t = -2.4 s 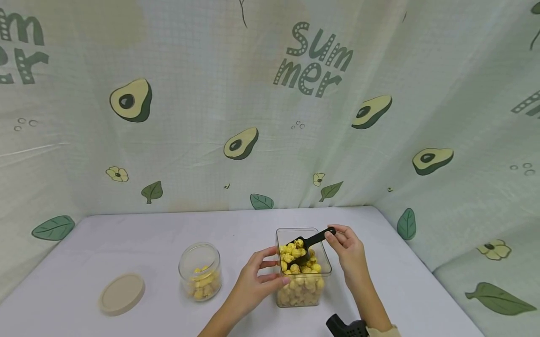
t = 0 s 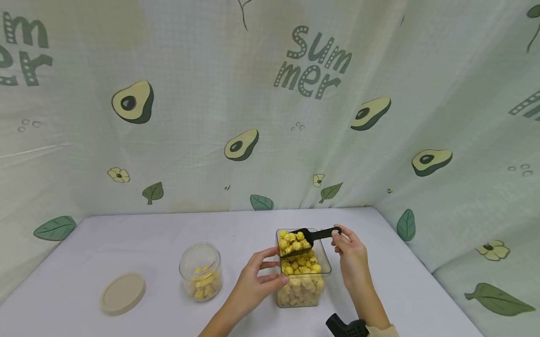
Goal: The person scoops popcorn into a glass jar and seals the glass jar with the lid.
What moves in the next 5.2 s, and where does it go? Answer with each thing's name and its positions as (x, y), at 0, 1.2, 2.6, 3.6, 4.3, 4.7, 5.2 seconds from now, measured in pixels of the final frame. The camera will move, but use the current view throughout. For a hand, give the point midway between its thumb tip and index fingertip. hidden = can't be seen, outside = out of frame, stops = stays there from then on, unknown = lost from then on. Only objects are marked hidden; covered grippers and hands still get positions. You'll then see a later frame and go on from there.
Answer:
black plastic scoop: (308, 238) (311, 236) (310, 236) (312, 238) (317, 232) (317, 228) (312, 225)
left hand: (284, 264) (283, 264) (284, 264) (284, 265) (284, 265) (284, 264) (274, 261)
right hand: (336, 230) (340, 231) (338, 230) (340, 231) (348, 227) stops

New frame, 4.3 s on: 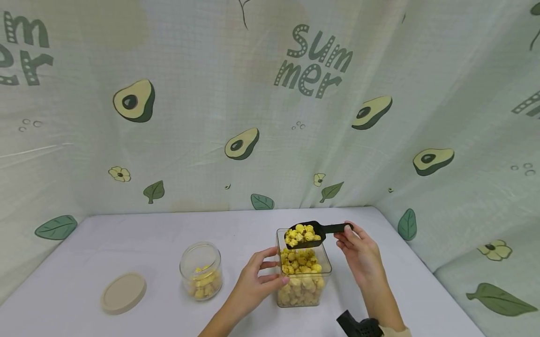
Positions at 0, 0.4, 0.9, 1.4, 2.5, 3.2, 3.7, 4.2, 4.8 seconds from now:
black plastic scoop: (317, 231) (318, 228) (313, 225) (303, 223) (264, 226) (244, 228) (238, 231) (233, 235) (228, 237)
left hand: (285, 264) (284, 264) (274, 261) (237, 255) (179, 262) (185, 268) stops
right hand: (349, 226) (350, 224) (347, 224) (337, 223) (298, 222) (277, 222) (268, 224) (262, 225) (255, 225)

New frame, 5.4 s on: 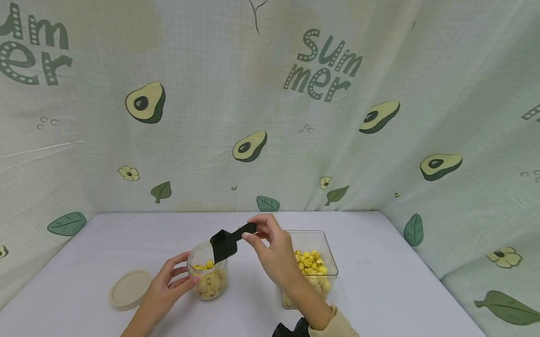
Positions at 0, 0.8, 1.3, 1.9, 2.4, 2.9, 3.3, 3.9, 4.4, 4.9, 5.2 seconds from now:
black plastic scoop: (231, 241) (238, 235) (254, 231) (282, 225) (300, 224) (316, 226) (326, 230) (331, 236) (330, 242) (325, 246) (324, 250)
left hand: (193, 267) (193, 267) (193, 268) (192, 267) (194, 259) (227, 259) (262, 264) (283, 264) (289, 263) stops
right hand: (245, 232) (258, 225) (283, 221) (318, 217) (339, 217) (355, 221) (365, 224) (360, 225) (346, 225) (330, 231) (328, 234)

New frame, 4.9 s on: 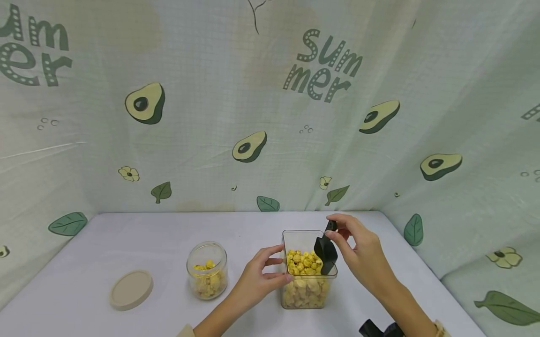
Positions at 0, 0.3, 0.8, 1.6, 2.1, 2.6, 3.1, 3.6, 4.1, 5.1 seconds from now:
black plastic scoop: (327, 246) (325, 250) (324, 253) (322, 255) (315, 263) (312, 266) (310, 264) (310, 256) (314, 250) (316, 245)
right hand: (331, 231) (329, 234) (335, 232) (338, 237) (335, 254) (334, 261) (333, 258) (338, 252) (343, 250) (349, 246)

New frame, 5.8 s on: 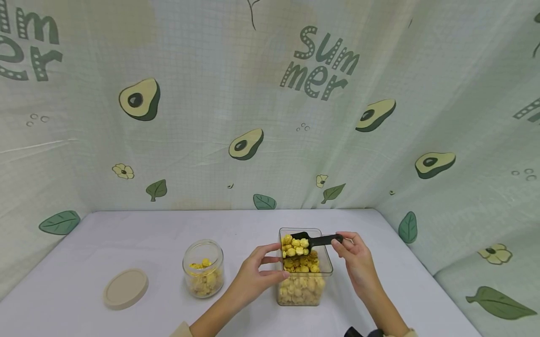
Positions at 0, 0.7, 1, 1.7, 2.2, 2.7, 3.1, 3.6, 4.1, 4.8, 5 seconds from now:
black plastic scoop: (309, 242) (313, 243) (314, 243) (319, 235) (316, 229) (310, 225) (302, 222) (287, 221) (270, 221) (253, 223) (250, 224)
left hand: (286, 261) (286, 262) (286, 261) (286, 261) (284, 262) (275, 261) (256, 254) (222, 247) (191, 252) (185, 262) (187, 263)
right hand: (339, 241) (343, 243) (344, 243) (353, 237) (350, 231) (343, 227) (335, 224) (319, 221) (303, 221) (285, 220) (281, 220)

